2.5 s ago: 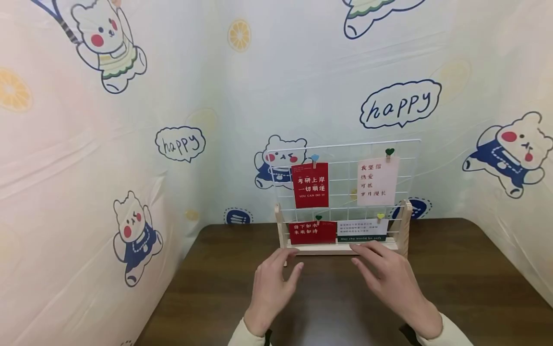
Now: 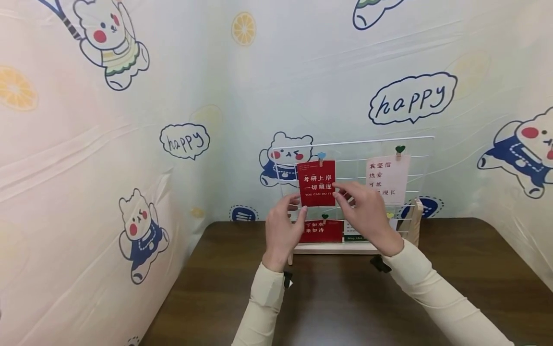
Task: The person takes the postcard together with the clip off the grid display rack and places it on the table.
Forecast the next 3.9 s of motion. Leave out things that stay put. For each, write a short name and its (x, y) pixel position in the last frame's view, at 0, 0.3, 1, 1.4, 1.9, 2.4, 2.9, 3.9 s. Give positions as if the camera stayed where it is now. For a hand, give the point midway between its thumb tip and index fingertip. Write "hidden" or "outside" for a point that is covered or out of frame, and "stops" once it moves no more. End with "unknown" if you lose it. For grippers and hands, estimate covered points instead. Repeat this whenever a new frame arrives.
left hand: (296, 201) (294, 197) (293, 188) (293, 186) (295, 186) (295, 186) (295, 187) (291, 187)
right hand: (325, 190) (324, 180) (322, 160) (318, 155) (313, 152) stops

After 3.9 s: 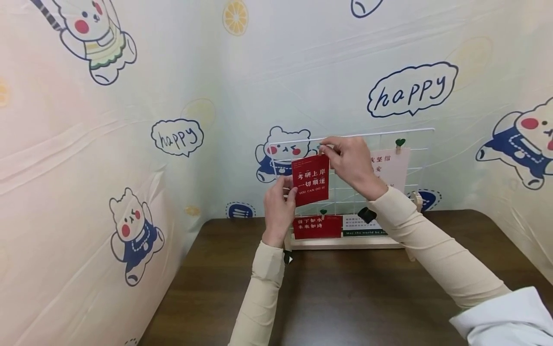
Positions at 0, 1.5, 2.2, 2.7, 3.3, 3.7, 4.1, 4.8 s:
tall red postcard: (311, 180) (288, 207) (278, 222) (272, 234) (264, 245) (257, 256) (250, 267) (243, 281)
blue heart clip: (322, 148) (320, 194) (318, 216) (313, 229) (311, 245) (308, 250) (307, 253) (302, 254)
left hand: (288, 183) (265, 212) (255, 226) (248, 237) (240, 249) (234, 258) (227, 267) (220, 281)
right hand: (312, 144) (308, 193) (307, 215) (304, 229) (302, 244) (300, 247) (298, 251) (295, 254)

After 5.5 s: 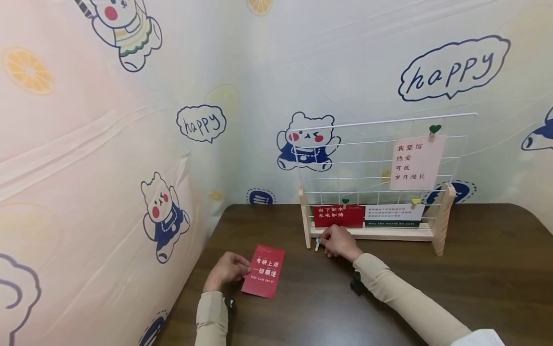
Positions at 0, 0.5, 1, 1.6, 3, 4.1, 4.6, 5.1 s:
left hand: (241, 269) (241, 273) (236, 273) (234, 273) (280, 226) (325, 199) (343, 190) (365, 179)
right hand: (313, 244) (311, 245) (310, 244) (310, 244) (322, 217) (353, 179) (371, 161) (389, 143)

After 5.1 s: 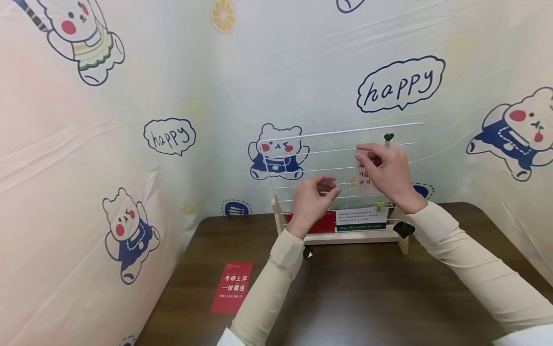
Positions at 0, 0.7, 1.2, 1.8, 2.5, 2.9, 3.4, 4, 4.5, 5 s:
pale pink postcard: (372, 173) (372, 173) (372, 173) (377, 169) (375, 170) (373, 170) (369, 171) (358, 182) (339, 207) (317, 223)
green heart clip: (389, 138) (389, 138) (390, 137) (390, 139) (389, 139) (389, 140) (384, 140) (377, 149) (370, 163) (353, 186)
left hand: (331, 185) (348, 176) (353, 173) (351, 172) (350, 170) (348, 169) (344, 170) (331, 179) (313, 200) (293, 215)
right hand: (350, 151) (368, 137) (376, 134) (381, 134) (381, 136) (382, 135) (378, 135) (370, 145) (362, 161) (346, 185)

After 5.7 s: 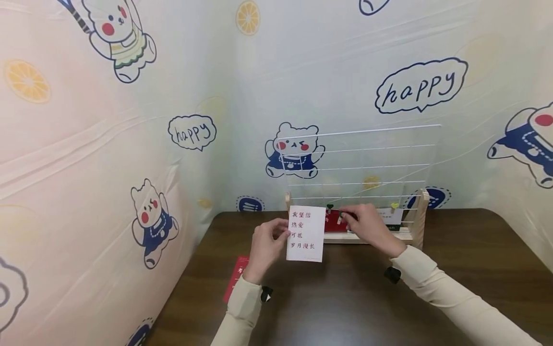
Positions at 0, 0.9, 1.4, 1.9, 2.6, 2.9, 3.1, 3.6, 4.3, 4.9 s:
pale pink postcard: (306, 234) (281, 256) (279, 263) (277, 273) (278, 274) (277, 274) (276, 273) (275, 276) (286, 271) (286, 271)
green heart clip: (340, 216) (324, 239) (318, 245) (312, 248) stops
left hand: (283, 229) (258, 254) (256, 262) (257, 271) (257, 272) (256, 272) (255, 272) (254, 269) (267, 244) (279, 233)
right hand: (332, 214) (316, 235) (310, 242) (305, 245) (304, 246) (304, 246) (304, 246) (306, 246) (311, 239) (315, 228)

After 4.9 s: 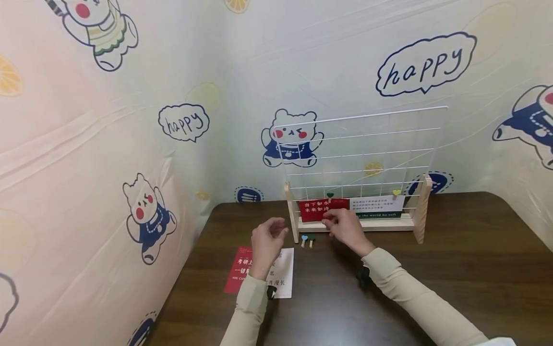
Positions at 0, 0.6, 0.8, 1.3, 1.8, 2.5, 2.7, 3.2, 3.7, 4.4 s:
wide red postcard: (322, 209) (322, 209) (322, 209) (322, 209) (322, 209) (320, 210) (320, 210) (321, 210) (321, 213) (322, 221)
left hand: (279, 225) (290, 215) (293, 212) (296, 208) (297, 207) (295, 206) (295, 206) (295, 207) (294, 207) (293, 214)
right hand: (315, 219) (318, 211) (320, 208) (324, 202) (326, 196) (322, 194) stops

